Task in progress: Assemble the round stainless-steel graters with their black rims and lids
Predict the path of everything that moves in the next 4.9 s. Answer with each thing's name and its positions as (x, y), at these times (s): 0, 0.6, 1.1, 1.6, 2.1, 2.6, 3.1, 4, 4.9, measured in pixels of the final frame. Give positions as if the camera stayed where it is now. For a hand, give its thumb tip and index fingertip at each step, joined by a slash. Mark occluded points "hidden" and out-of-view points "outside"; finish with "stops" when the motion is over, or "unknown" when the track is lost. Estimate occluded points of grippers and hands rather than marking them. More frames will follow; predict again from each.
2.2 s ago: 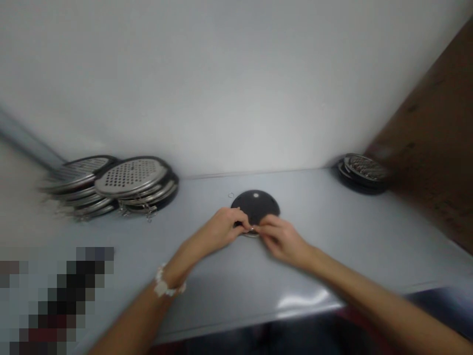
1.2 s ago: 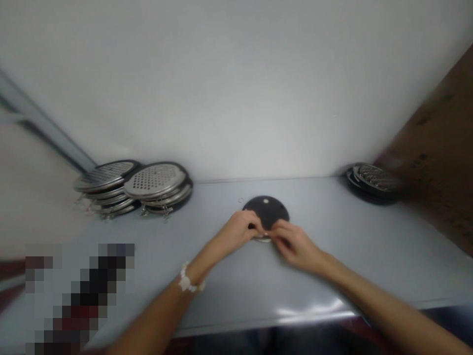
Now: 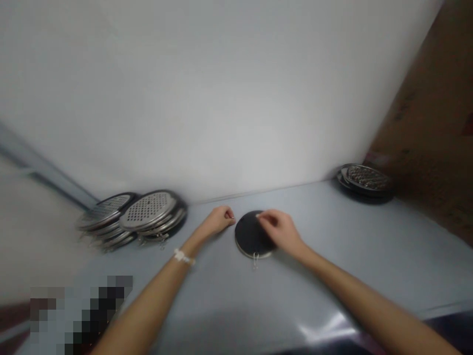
small metal ring: (234, 219) (250, 241) (250, 243) (260, 257) hidden hidden hidden hidden hidden
left hand: (235, 222)/(232, 221) (251, 241)/(251, 242) (249, 242)/(250, 244) (261, 258)/(259, 258) (250, 263)/(259, 264) (263, 262)/(268, 262) (263, 260)/(266, 262) (262, 258)/(262, 265) (260, 254)/(260, 259)
right hand: (260, 220)/(257, 220) (247, 243)/(253, 245) (251, 243)/(254, 246) (266, 257)/(265, 260) (276, 269)/(274, 274) (280, 265)/(276, 269) (274, 260)/(271, 264) (274, 264)/(267, 271) (264, 254)/(269, 243)

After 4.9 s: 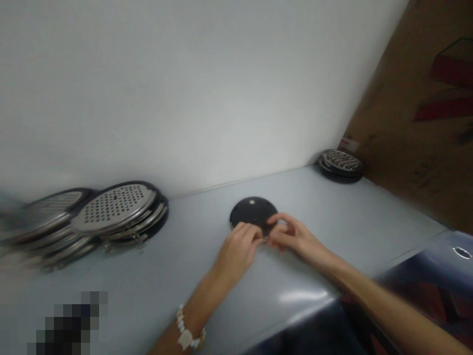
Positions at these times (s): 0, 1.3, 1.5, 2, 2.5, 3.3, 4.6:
assembled round grater with black back: (253, 218) (253, 217) (253, 217) (253, 216) (253, 217) (252, 220) (192, 206)
left hand: (260, 238)/(262, 242) (257, 239)/(263, 242) (258, 239)/(263, 242) (257, 238)/(262, 242) (259, 238)/(263, 241) (245, 230)/(251, 237) (187, 214)/(165, 210)
right hand: (269, 236)/(270, 225) (267, 240)/(266, 227) (271, 249)/(266, 230) (271, 242)/(267, 227) (267, 236)/(264, 226) (293, 234)/(291, 211) (320, 192)/(322, 189)

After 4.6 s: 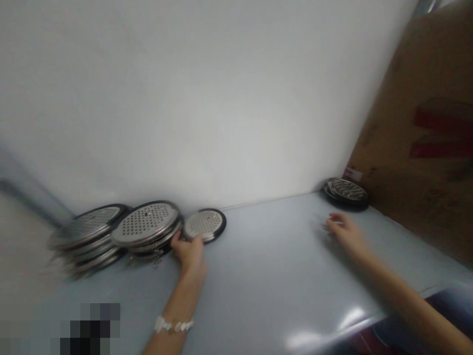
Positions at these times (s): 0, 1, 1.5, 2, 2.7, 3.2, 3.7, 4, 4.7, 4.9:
black plastic lid: (348, 196) (344, 194) (343, 193) (320, 208) (271, 239) (263, 249) (276, 233) (275, 234) (286, 224) (285, 223)
gold metal base tray: hidden hidden hidden hidden hidden (271, 253) (274, 238) (273, 239) (281, 261) (285, 281)
flat perforated steel disc: (347, 189) (345, 186) (344, 185) (319, 200) (262, 236) (250, 250) (232, 269) (234, 271) (227, 270) (232, 274)
rimmed perforated steel cover: hidden hidden (342, 188) (316, 204) (258, 240) (248, 256) (230, 273) stops
left hand: (201, 233)/(182, 228) (204, 230)/(197, 228) (208, 230)/(203, 227) (207, 229)/(201, 227) (235, 231)/(231, 226) (227, 239)/(233, 238) (222, 240)/(228, 240) (242, 266)/(237, 244) (269, 284)/(262, 274) (252, 268)/(248, 250)

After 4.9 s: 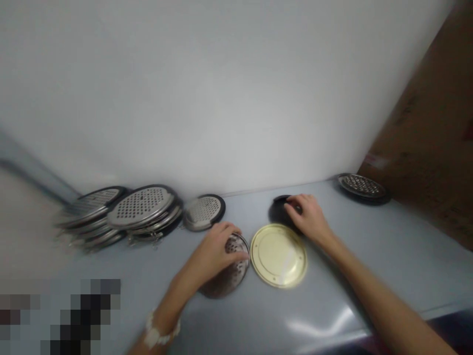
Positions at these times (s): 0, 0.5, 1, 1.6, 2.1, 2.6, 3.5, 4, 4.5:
flat perforated steel disc: (225, 262) (224, 258) (223, 260) (223, 256) (232, 245) (234, 230) (286, 287) (277, 282) (278, 279)
rimmed perforated steel cover: (223, 264) (222, 261) (224, 255) stops
left hand: (248, 258)/(245, 239) (240, 257)/(237, 231) (231, 233)/(229, 237) (227, 230)/(227, 232) (221, 226)/(225, 230) (224, 218)/(223, 215) (260, 260)/(261, 246) (257, 254)/(263, 247) (257, 256)/(263, 246)
right hand: (288, 207)/(287, 203) (273, 239)/(278, 239) (268, 239)/(274, 242) (279, 212)/(280, 220) (278, 215)/(280, 223) (270, 231)/(267, 218) (311, 326)/(297, 293) (290, 321)/(276, 288) (286, 308)/(274, 283)

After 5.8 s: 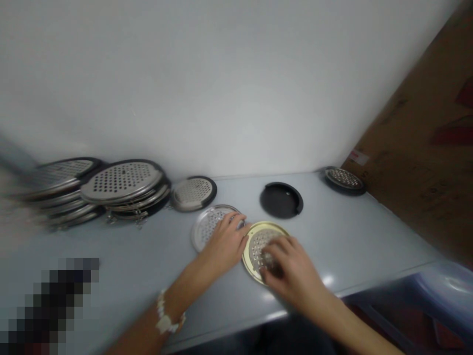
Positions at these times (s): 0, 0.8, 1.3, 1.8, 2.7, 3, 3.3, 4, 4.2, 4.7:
rimmed perforated steel cover: (217, 231) (217, 231) (217, 231) (217, 231) (217, 231) (217, 231) (217, 231) (218, 234) (217, 240) (218, 241)
left hand: (247, 235)/(254, 228) (247, 235)/(254, 229) (248, 235)/(254, 226) (216, 218)/(217, 219) (233, 246)/(238, 243) (234, 244)/(235, 245) (208, 211)/(213, 210) (200, 220)/(210, 219) (199, 225)/(207, 222) (206, 222)/(205, 224)
right hand: (267, 268)/(262, 255) (267, 270)/(260, 252) (263, 281)/(258, 248) (284, 271)/(283, 242) stops

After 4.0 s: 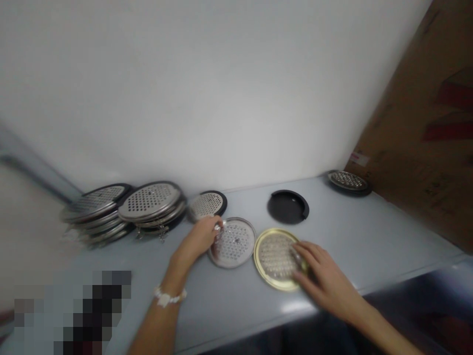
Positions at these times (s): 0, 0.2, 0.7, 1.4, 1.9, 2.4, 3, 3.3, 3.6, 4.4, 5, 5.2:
gold metal base tray: (281, 259) (281, 259) (281, 259) (281, 259) (281, 259) (281, 259) (281, 259) (281, 259) (281, 259) (284, 267) (276, 270) (270, 262)
rimmed perforated steel cover: (232, 243) (232, 248) (233, 249) (231, 250) (231, 251) (232, 253) (233, 251) (230, 243) (233, 223) (280, 262) (273, 268) (267, 259)
left hand: (215, 231)/(224, 229) (215, 235)/(221, 232) (221, 232)/(220, 233) (217, 244)/(216, 245) (211, 253)/(212, 250) (210, 254)/(211, 251) (204, 255)/(202, 251) (225, 270)/(228, 272) (216, 229)/(213, 236) (261, 245)/(265, 243) (258, 243)/(259, 244) (257, 233)/(254, 239)
right hand: (296, 273)/(292, 248) (296, 273)/(292, 248) (296, 272)/(292, 248) (295, 273)/(293, 249) (296, 273)/(294, 249) (298, 270)/(295, 247) (298, 271)/(295, 247) (300, 270)/(297, 243) (298, 273)/(297, 242) (287, 297)/(296, 240) (284, 312)/(291, 241) (289, 265)/(292, 227)

